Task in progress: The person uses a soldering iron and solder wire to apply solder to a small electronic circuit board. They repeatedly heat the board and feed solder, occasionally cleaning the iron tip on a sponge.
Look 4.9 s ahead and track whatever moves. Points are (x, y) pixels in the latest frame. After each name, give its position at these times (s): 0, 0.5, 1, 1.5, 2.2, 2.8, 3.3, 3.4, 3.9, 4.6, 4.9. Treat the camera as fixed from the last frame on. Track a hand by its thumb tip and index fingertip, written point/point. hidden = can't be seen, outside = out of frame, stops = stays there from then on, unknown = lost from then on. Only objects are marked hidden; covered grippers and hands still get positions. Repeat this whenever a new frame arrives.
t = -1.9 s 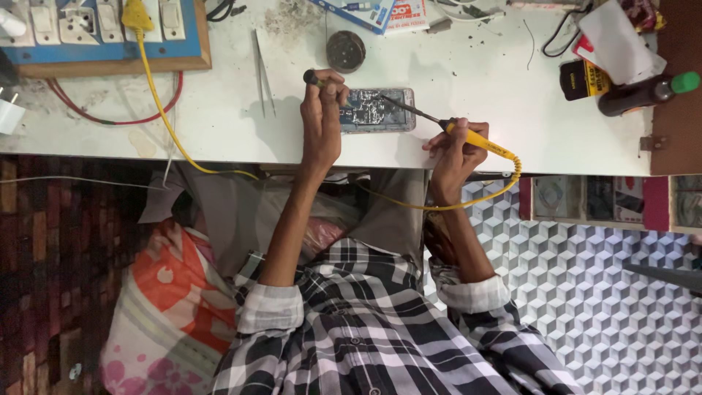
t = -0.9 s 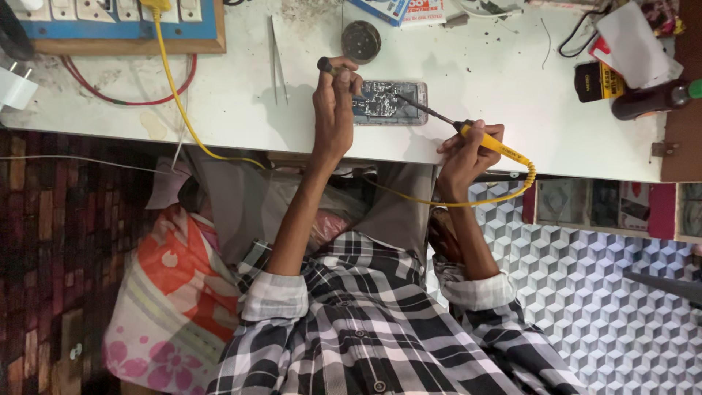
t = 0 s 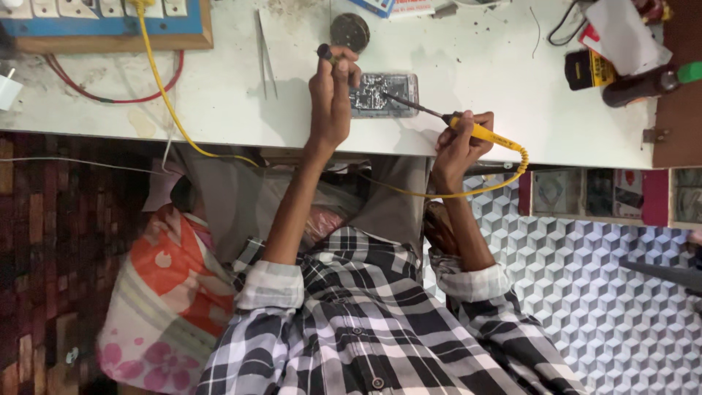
yellow soldering iron: (462, 124) (461, 122) (458, 123) (451, 116) (452, 114) (474, 117) (472, 119) (476, 116) (613, 253) (496, 96) (489, 107)
black and green screwdriver: (339, 63) (332, 63) (333, 64) (334, 61) (338, 57) (338, 62) (343, 59) (341, 56) (354, 65) (334, 55) (338, 64)
left hand: (342, 60)/(353, 60) (335, 60)/(349, 54) (338, 63)/(349, 57) (338, 58)/(348, 54) (343, 57)/(352, 54) (346, 59)/(355, 56) (348, 56)/(357, 54) (348, 58)/(356, 53) (358, 64)/(364, 59) (339, 54)/(347, 50) (341, 55)/(348, 48)
right hand: (470, 112)/(466, 125) (470, 110)/(465, 121) (470, 110)/(459, 118) (458, 106)/(451, 111) (459, 107)/(455, 113) (490, 107)/(479, 120) (490, 108)/(476, 121) (489, 114)/(475, 111) (599, 211)/(597, 197) (509, 89)/(490, 102) (498, 93)/(488, 94)

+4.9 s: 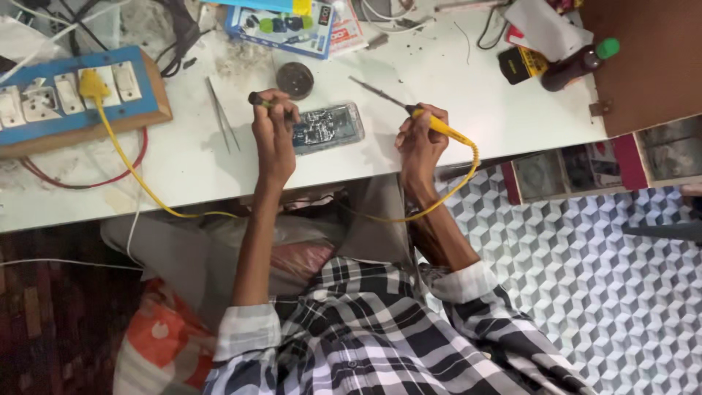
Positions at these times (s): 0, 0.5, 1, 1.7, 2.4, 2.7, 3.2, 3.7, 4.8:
yellow soldering iron: (423, 116) (426, 121) (409, 121) (403, 122) (407, 123) (403, 125) (403, 124) (407, 125) (405, 129)
black and green screwdriver: (273, 106) (270, 93) (265, 86) (268, 92) (264, 92) (268, 96) (266, 94) stops
left hand: (272, 98)/(280, 90) (268, 88)/(278, 82) (265, 84)/(278, 80) (269, 89)/(283, 84) (266, 94)/(282, 89) (271, 94)/(283, 88) (272, 95)/(283, 90) (268, 93)/(280, 95) (268, 91)/(279, 93)
right hand: (427, 102)/(420, 105) (427, 102)/(424, 118) (416, 104)/(413, 120) (409, 103)/(405, 120) (412, 107)/(409, 125) (411, 105)/(404, 123) (409, 106)/(405, 124) (412, 106)/(410, 123) (414, 113)/(409, 128)

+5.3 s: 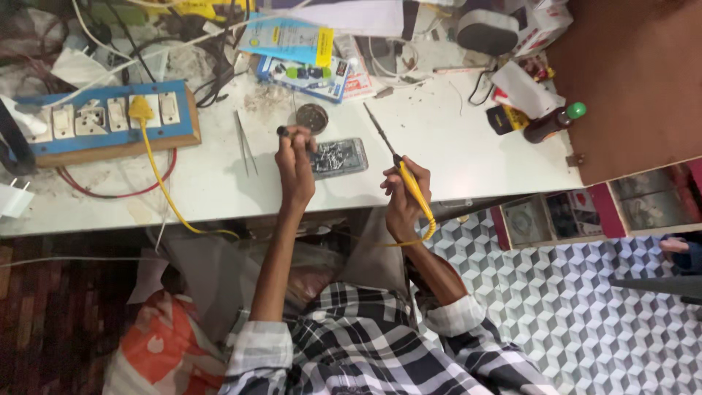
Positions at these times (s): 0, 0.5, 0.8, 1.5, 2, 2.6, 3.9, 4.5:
yellow soldering iron: (404, 171) (410, 158) (410, 165) (398, 176) (397, 172) (398, 175) (401, 170) (421, 152)
left hand: (299, 136)/(308, 135) (303, 141)/(311, 142) (300, 142)/(309, 143) (297, 145)/(307, 146) (298, 145)/(308, 147) (299, 147)/(307, 147) (325, 203)/(309, 192) (305, 298)/(284, 282)
right hand: (395, 175)/(406, 159) (409, 154)/(407, 148) (412, 159)/(407, 159) (401, 164)/(397, 172) (403, 164)/(397, 172) (403, 167)/(401, 177) (402, 170)/(399, 169) (427, 152)/(421, 152)

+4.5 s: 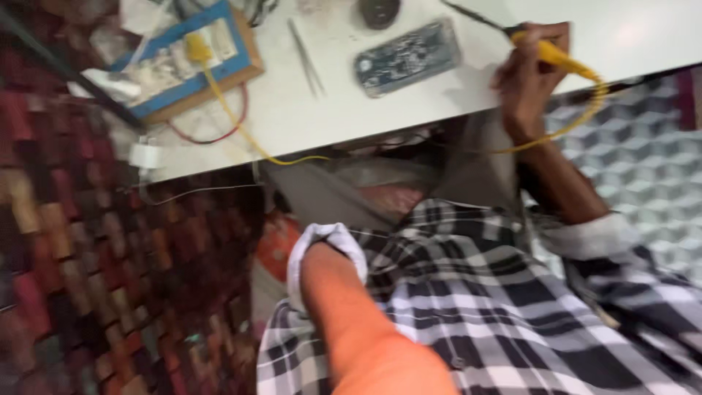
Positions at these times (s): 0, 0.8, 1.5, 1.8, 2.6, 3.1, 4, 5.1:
yellow soldering iron: (529, 43) (510, 72) (506, 74) (508, 73) (508, 75) (510, 75) (527, 74) (502, 76)
black and green screwdriver: hidden hidden (348, 78) (362, 65) (357, 63) (365, 67) (372, 64) (353, 56)
left hand: (375, 239)/(355, 222) (366, 160)/(313, 132) (352, 72)/(358, 71) (361, 62)/(374, 62) (367, 64)/(367, 49) (376, 61)/(378, 51) (374, 59)/(382, 40) (358, 49)/(372, 55)
right hand: (538, 42)/(530, 43) (516, 63)/(513, 60) (499, 74)/(506, 60) (508, 77)/(506, 64) (506, 80)/(509, 72) (507, 76)/(513, 59) (542, 59)/(530, 68) (505, 63)/(501, 73)

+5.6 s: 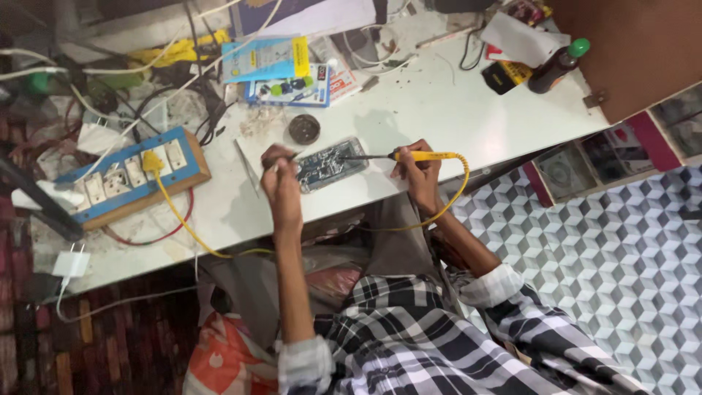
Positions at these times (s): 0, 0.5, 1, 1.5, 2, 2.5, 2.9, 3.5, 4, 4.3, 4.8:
black and green screwdriver: (283, 163) (282, 187) (294, 158) (287, 149) (290, 151) (295, 155) (292, 155) (295, 152) (293, 158) (289, 156) (287, 156)
left hand: (278, 158)/(289, 154) (272, 177)/(281, 171) (293, 157)/(277, 138) (292, 149)/(268, 129) (293, 150)/(273, 129) (296, 152)/(276, 130) (297, 154)/(277, 134) (299, 153)/(277, 133) (299, 159)/(280, 140) stops
right hand: (404, 150)/(401, 156) (404, 149)/(401, 155) (402, 148)/(402, 156) (404, 146)/(404, 154) (404, 149)/(406, 157) (411, 139)/(406, 140) (416, 137)/(415, 149) (400, 149)/(406, 139) (410, 134)/(410, 147) (413, 139)/(415, 151) (406, 139)/(407, 150)

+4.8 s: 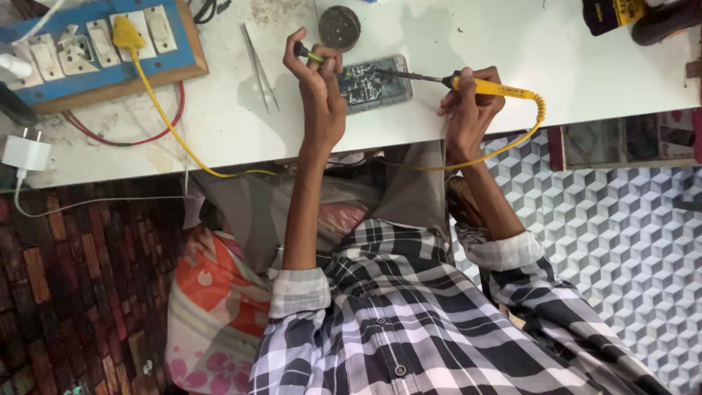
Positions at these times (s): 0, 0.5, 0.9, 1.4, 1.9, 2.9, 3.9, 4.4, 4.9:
left hand: (328, 61)/(308, 33) (328, 61)/(308, 34) (330, 61)/(310, 34) (327, 60)/(307, 33) (330, 59)/(302, 32) (328, 60)/(317, 54) (327, 58)/(296, 37) (328, 57)/(317, 50) (327, 55)/(317, 49)

